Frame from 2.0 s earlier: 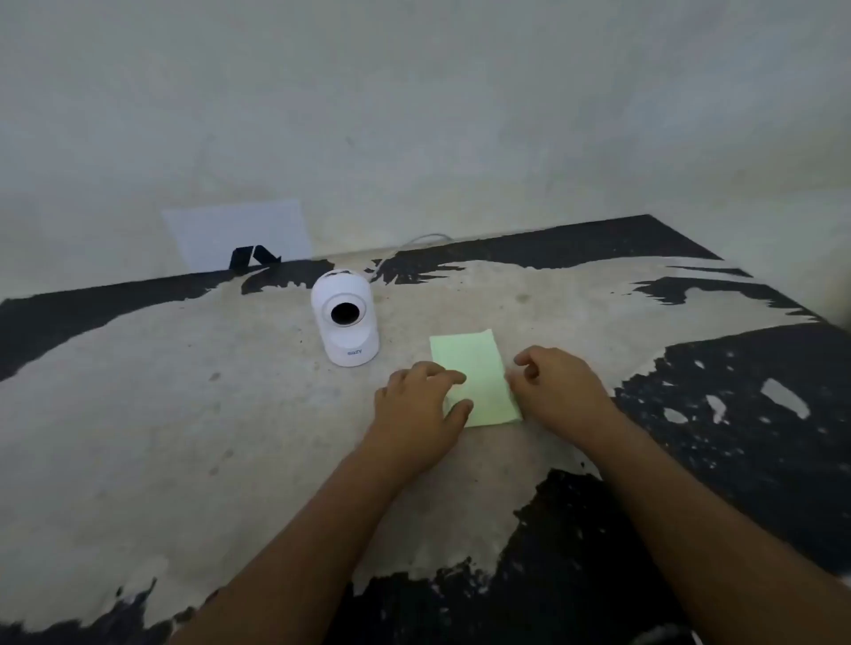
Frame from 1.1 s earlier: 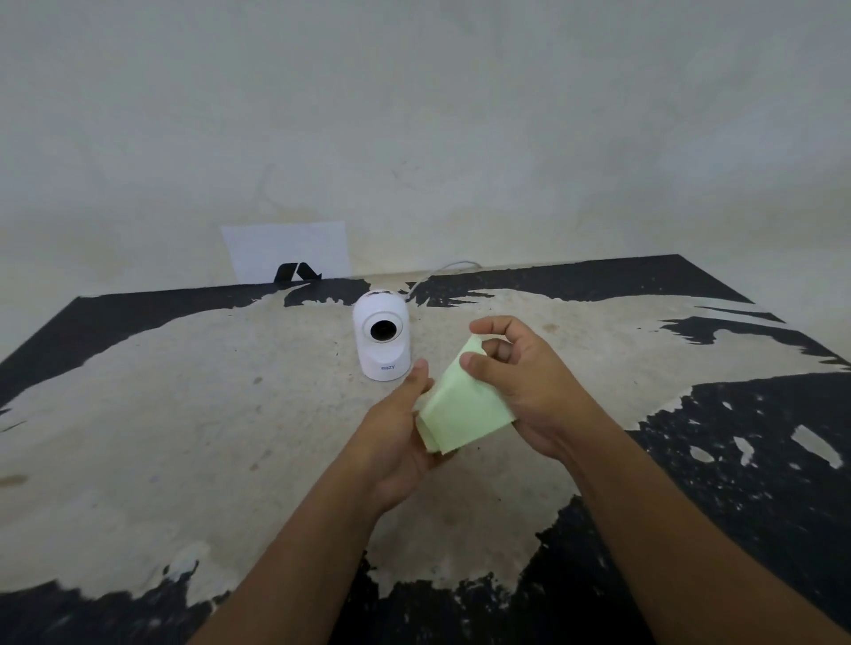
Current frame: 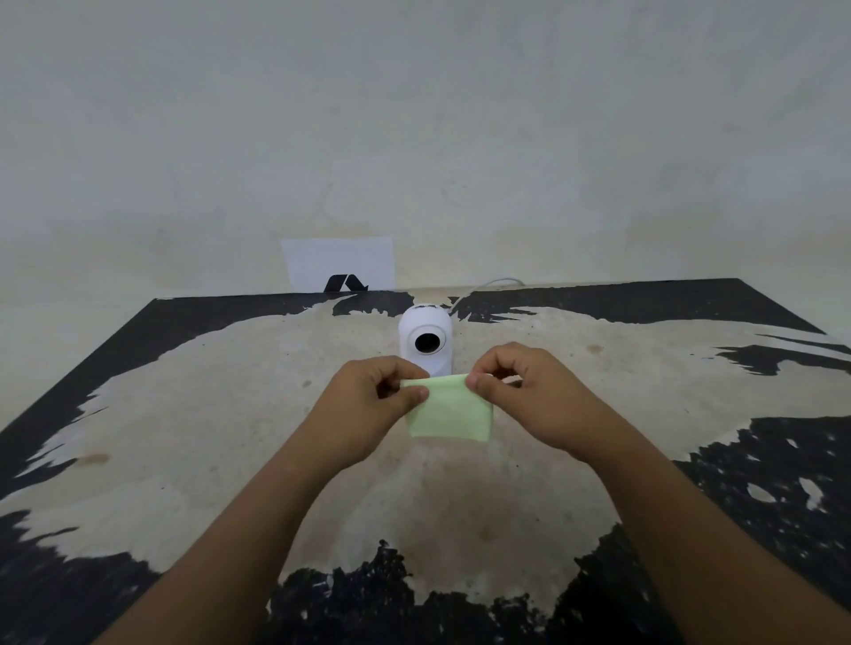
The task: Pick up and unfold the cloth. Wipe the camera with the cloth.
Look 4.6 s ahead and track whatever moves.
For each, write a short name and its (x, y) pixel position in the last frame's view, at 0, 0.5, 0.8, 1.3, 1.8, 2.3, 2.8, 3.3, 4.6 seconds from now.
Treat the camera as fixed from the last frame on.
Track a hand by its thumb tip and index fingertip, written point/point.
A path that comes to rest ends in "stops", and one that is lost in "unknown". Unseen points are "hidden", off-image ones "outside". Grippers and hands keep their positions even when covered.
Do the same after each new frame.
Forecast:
light green cloth: (449, 407) (489, 348) (447, 301) (442, 328) (421, 312) (420, 313) (435, 318) (398, 337) (438, 388)
left hand: (421, 390)/(430, 387) (403, 355)/(399, 347) (442, 381)/(408, 336) (435, 369)/(403, 338) (430, 369)/(400, 337) (436, 376)/(399, 327) (427, 330)/(425, 296) (414, 337)/(420, 322) (424, 382)/(448, 383)
right hand: (471, 376)/(471, 387) (496, 336)/(488, 330) (457, 309)/(443, 292) (419, 329)/(436, 301) (397, 325)/(423, 296) (401, 309)/(416, 299) (467, 263)/(460, 267) (440, 309)/(435, 304) (461, 327)/(465, 323)

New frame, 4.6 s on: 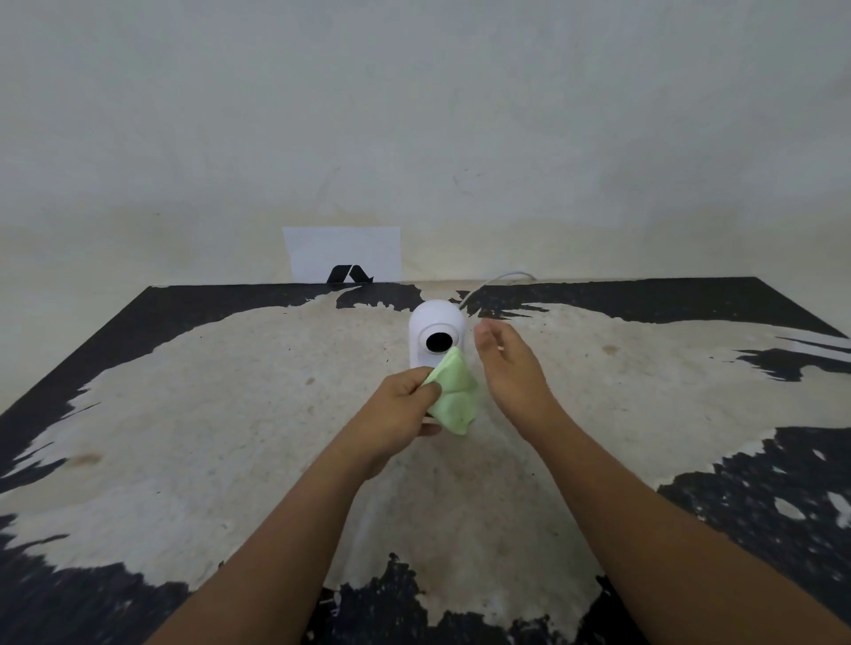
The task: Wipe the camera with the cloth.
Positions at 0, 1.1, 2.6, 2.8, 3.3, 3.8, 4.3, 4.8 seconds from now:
light green cloth: (452, 391) (480, 330) (462, 383) (448, 388) (435, 378) (443, 371) (447, 373) (453, 374)
left hand: (437, 384)/(462, 386) (413, 314)/(420, 315) (405, 322)/(395, 315) (430, 379)/(400, 341) (424, 373)/(411, 367) (433, 360)/(413, 332) (433, 362)/(421, 342) (446, 363)/(418, 340)
right hand: (477, 327)/(479, 321) (471, 310)/(442, 319) (474, 388)/(452, 378) (464, 385)/(440, 387) (462, 331)/(458, 297) (462, 325)/(445, 297) stops

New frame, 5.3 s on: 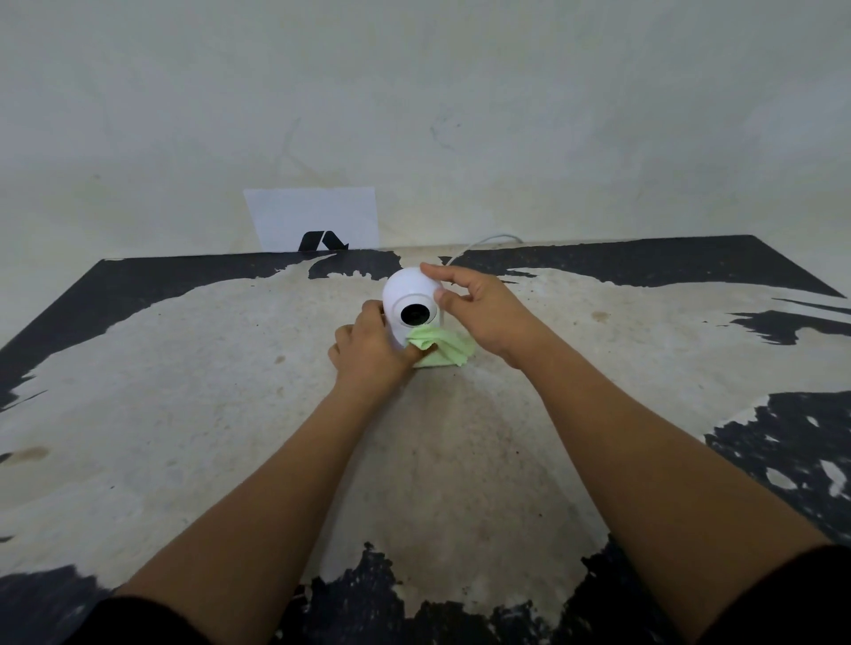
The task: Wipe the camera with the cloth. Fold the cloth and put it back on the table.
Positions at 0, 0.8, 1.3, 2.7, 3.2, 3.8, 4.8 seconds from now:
light green cloth: (441, 347) (405, 357) (435, 361) (399, 306) (426, 311) (397, 309) (484, 392)
left hand: (431, 341)/(384, 316) (397, 348)/(389, 312) (425, 357)/(389, 323) (383, 286)/(400, 294) (385, 279)/(397, 295) (385, 287)/(398, 294) (457, 376)/(468, 376)
right hand: (437, 293)/(421, 268) (437, 293)/(421, 265) (435, 294)/(419, 266) (396, 311)/(422, 268) (429, 304)/(421, 269) (396, 310)/(421, 269) (495, 377)/(488, 377)

